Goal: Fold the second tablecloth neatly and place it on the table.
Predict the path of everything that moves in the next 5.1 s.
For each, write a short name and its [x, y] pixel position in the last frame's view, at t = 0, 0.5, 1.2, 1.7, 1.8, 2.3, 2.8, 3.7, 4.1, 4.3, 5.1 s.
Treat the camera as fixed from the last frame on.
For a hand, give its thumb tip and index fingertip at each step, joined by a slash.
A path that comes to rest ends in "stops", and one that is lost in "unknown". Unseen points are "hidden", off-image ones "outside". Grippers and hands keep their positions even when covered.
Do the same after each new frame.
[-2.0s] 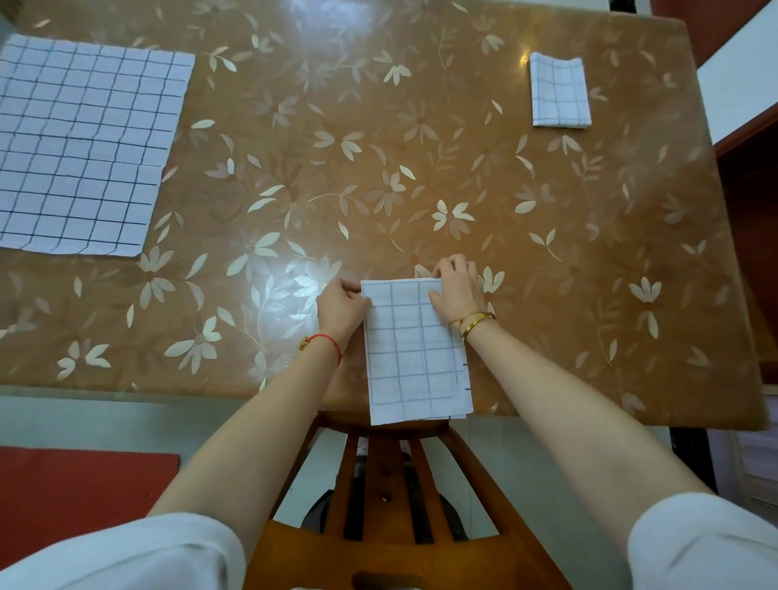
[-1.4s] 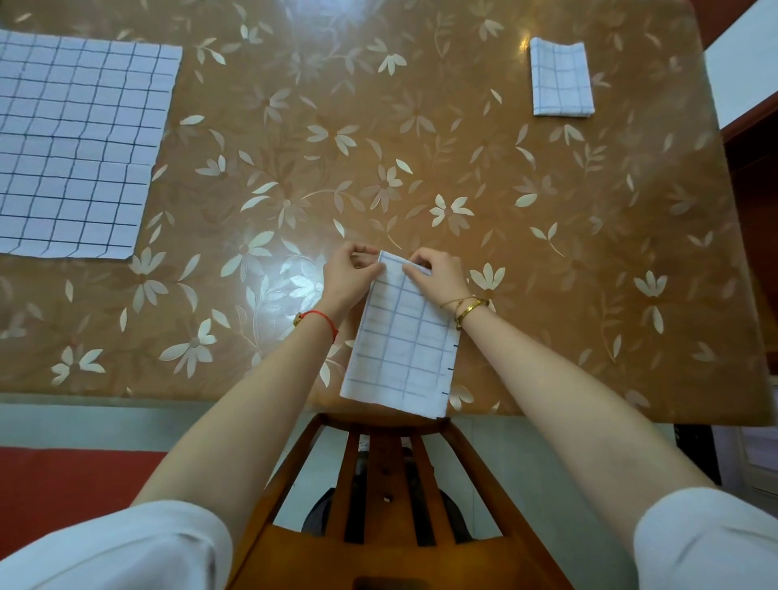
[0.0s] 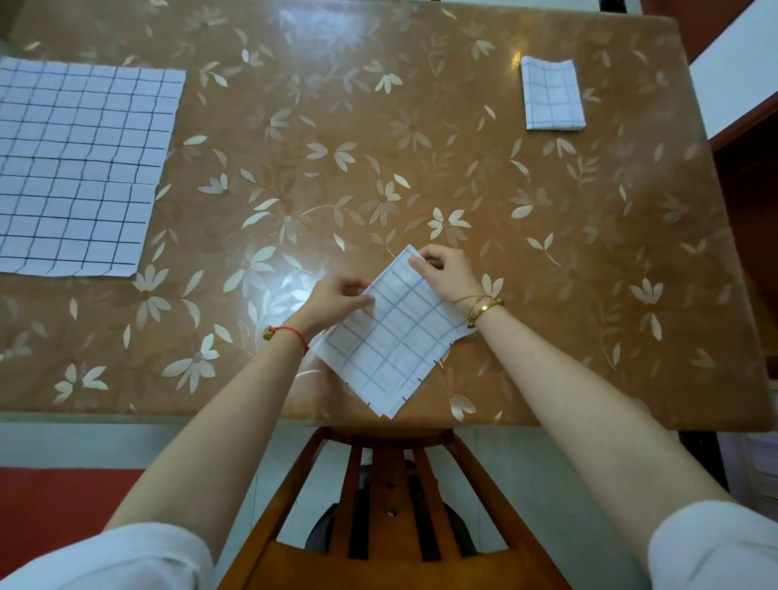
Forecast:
folded white checked tablecloth: [393, 333] [382, 300] [394, 325] [389, 327] [389, 328] [401, 330] [399, 332] [394, 322] [386, 318] [389, 317] [393, 317]
left hand: [372, 301]/[379, 292] [348, 290]/[350, 282] [330, 310]/[344, 306] [341, 318]/[335, 322] [345, 324]/[338, 323] [354, 346]/[351, 325] [353, 354]/[343, 319] [340, 323]/[337, 292] [345, 306]/[338, 299] [350, 310]/[345, 318] [318, 312]/[359, 289]
right hand: [411, 260]/[417, 273] [417, 283]/[436, 270] [434, 303]/[421, 300] [436, 301]/[440, 288] [434, 299]/[443, 298] [442, 313]/[447, 319] [445, 324]/[450, 329] [440, 320]/[445, 326] [430, 318]/[435, 325] [438, 315]/[444, 323] [440, 310]/[452, 316]

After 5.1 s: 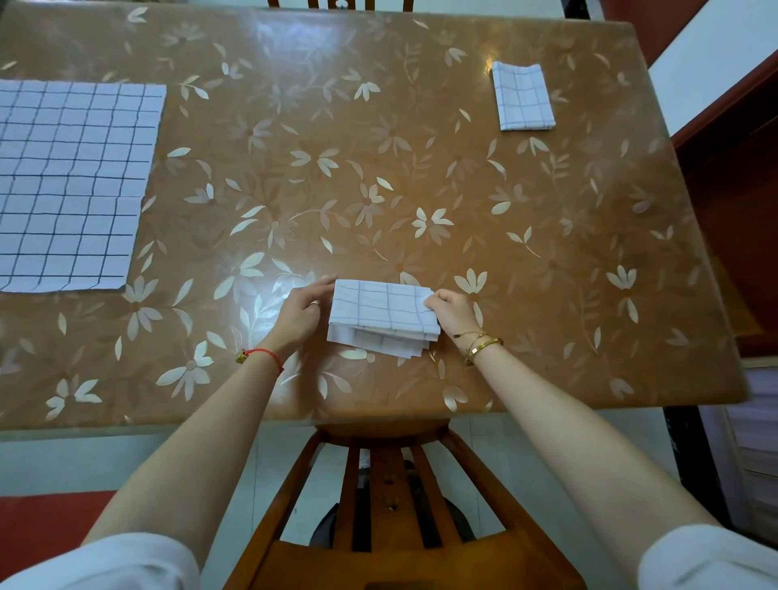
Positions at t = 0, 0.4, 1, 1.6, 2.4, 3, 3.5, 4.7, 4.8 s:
folded white checked tablecloth: [383, 314] [383, 319] [384, 321] [375, 307] [377, 308] [376, 305] [375, 309] [384, 348] [379, 356]
left hand: [309, 313]/[349, 288] [310, 321]/[339, 302] [336, 324]/[340, 304] [339, 335]/[337, 298] [339, 332]/[332, 290] [344, 342]/[328, 314] [340, 348]/[322, 313] [348, 332]/[363, 331] [344, 344]/[359, 343]
right hand: [429, 304]/[440, 309] [425, 307]/[431, 316] [416, 312]/[435, 304] [399, 318]/[399, 278] [422, 300]/[424, 269] [369, 355]/[360, 345] [439, 343]/[430, 335] [417, 326]/[417, 310] [421, 334]/[415, 326]

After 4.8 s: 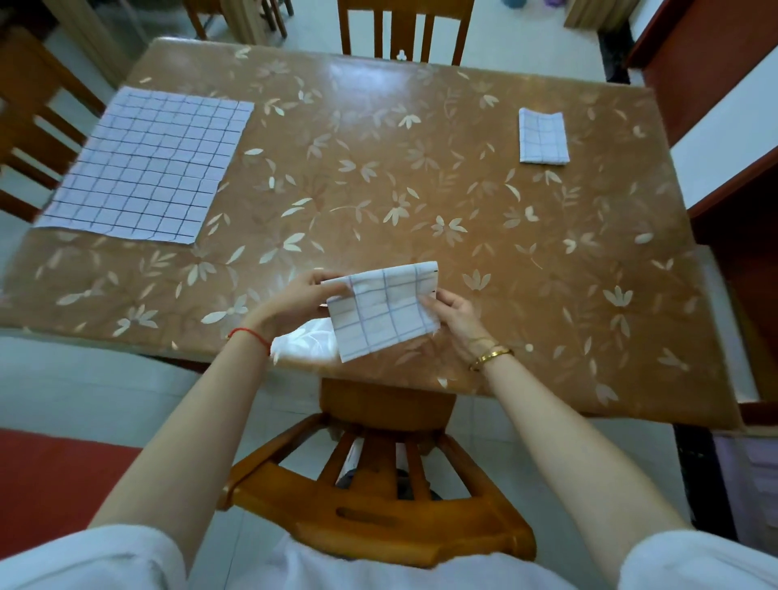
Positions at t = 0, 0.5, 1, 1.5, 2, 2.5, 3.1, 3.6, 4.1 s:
folded white checked tablecloth: [382, 310] [421, 363] [512, 581] outside outside outside outside outside outside
left hand: [354, 290]/[367, 290] [372, 362]/[382, 335] [459, 525]/[473, 495] outside outside outside outside outside outside
right hand: [420, 300]/[416, 297] [472, 366]/[465, 369] outside outside outside outside outside outside outside

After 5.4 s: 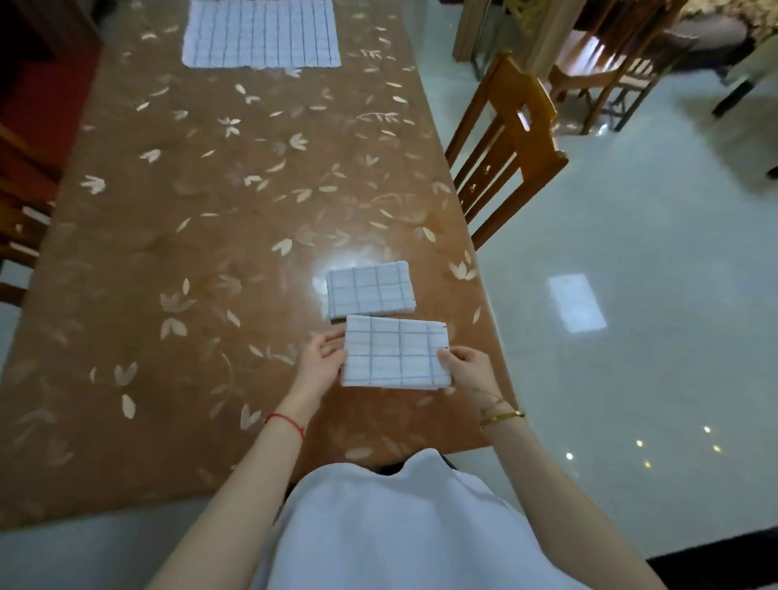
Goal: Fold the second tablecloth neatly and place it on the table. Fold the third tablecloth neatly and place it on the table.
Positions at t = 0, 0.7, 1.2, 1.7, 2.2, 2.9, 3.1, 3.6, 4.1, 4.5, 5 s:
folded white checked tablecloth: [395, 353] [381, 346] [379, 345] [378, 344] [378, 344] [375, 344] [375, 344] [375, 344] [375, 344] [375, 344] hidden
left hand: [345, 355]/[344, 336] [339, 354]/[336, 340] [336, 353]/[332, 342] [334, 349]/[330, 341] [336, 348]/[331, 341] [322, 359]/[325, 354] [343, 360]/[348, 355] [487, 366]/[491, 360] [699, 377]/[705, 371] [735, 311]/[737, 305] [745, 159]/[750, 152]
right hand: [441, 356]/[437, 369] [423, 343]/[422, 356] [420, 336]/[417, 348] [419, 339]/[416, 341] [418, 339]/[416, 341] [450, 345]/[441, 342] [477, 366]/[465, 364] [647, 427]/[631, 417] outside outside outside

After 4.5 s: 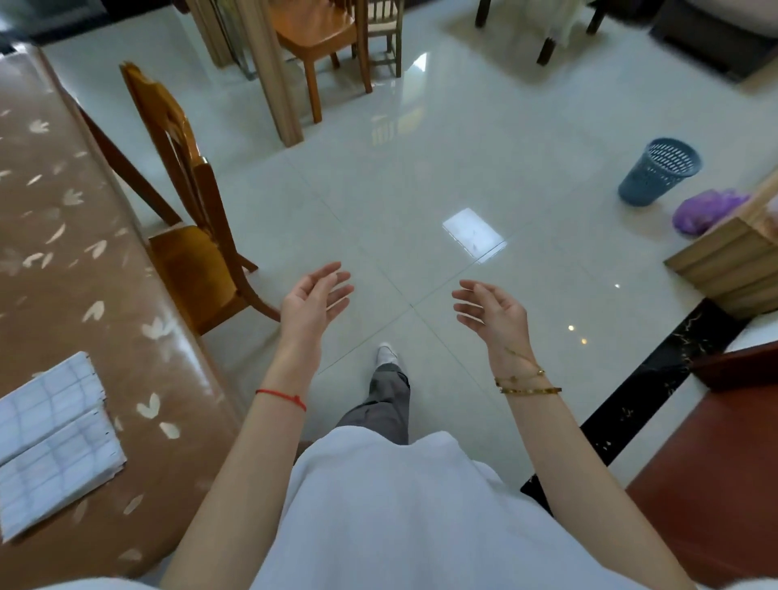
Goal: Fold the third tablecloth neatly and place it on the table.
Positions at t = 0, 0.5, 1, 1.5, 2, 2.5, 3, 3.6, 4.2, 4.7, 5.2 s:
left hand: [333, 278]/[339, 268] [314, 108]/[320, 98] [263, 30]/[265, 26] outside outside outside outside outside outside outside outside
right hand: [475, 290]/[461, 287] [423, 109]/[410, 108] [354, 26]/[344, 28] outside outside outside outside outside outside outside outside

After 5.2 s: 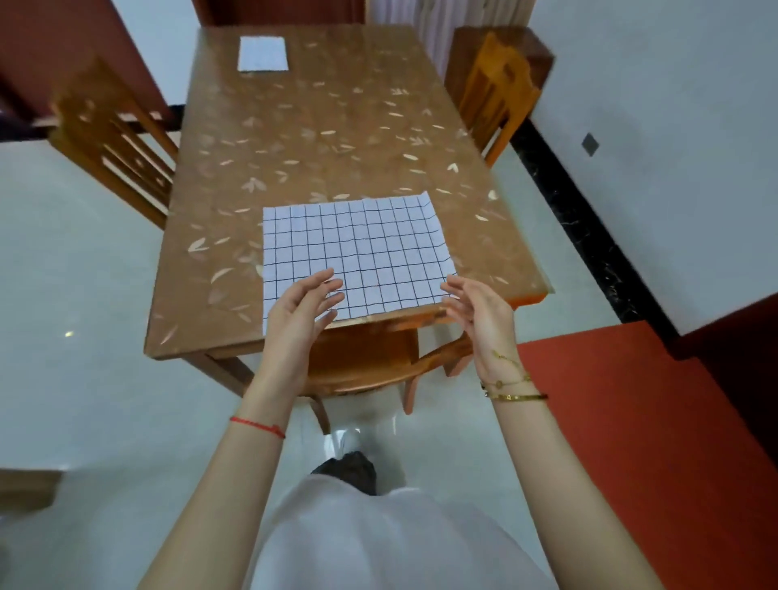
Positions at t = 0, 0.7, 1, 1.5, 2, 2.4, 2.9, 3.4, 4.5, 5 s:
white tablecloth with black grid: [355, 255] [355, 255] [355, 255] [355, 255] [360, 255] [355, 250] [309, 196] [312, 99] [338, 150] [341, 192]
left hand: [323, 285]/[332, 273] [256, 255]/[252, 247] [249, 263]/[244, 256] [267, 300]/[255, 294] [277, 303]/[261, 296] [272, 292]/[266, 297] [203, 172]/[200, 174] outside [199, 2]/[197, 5] [234, 74]/[234, 76]
right hand: [465, 284]/[447, 280] [354, 220]/[341, 221] [320, 199]/[311, 203] [282, 207]/[278, 213] [279, 216]/[275, 208] [286, 187]/[289, 191] [348, 92]/[347, 96] outside [442, 9]/[437, 18] [418, 74]/[415, 80]

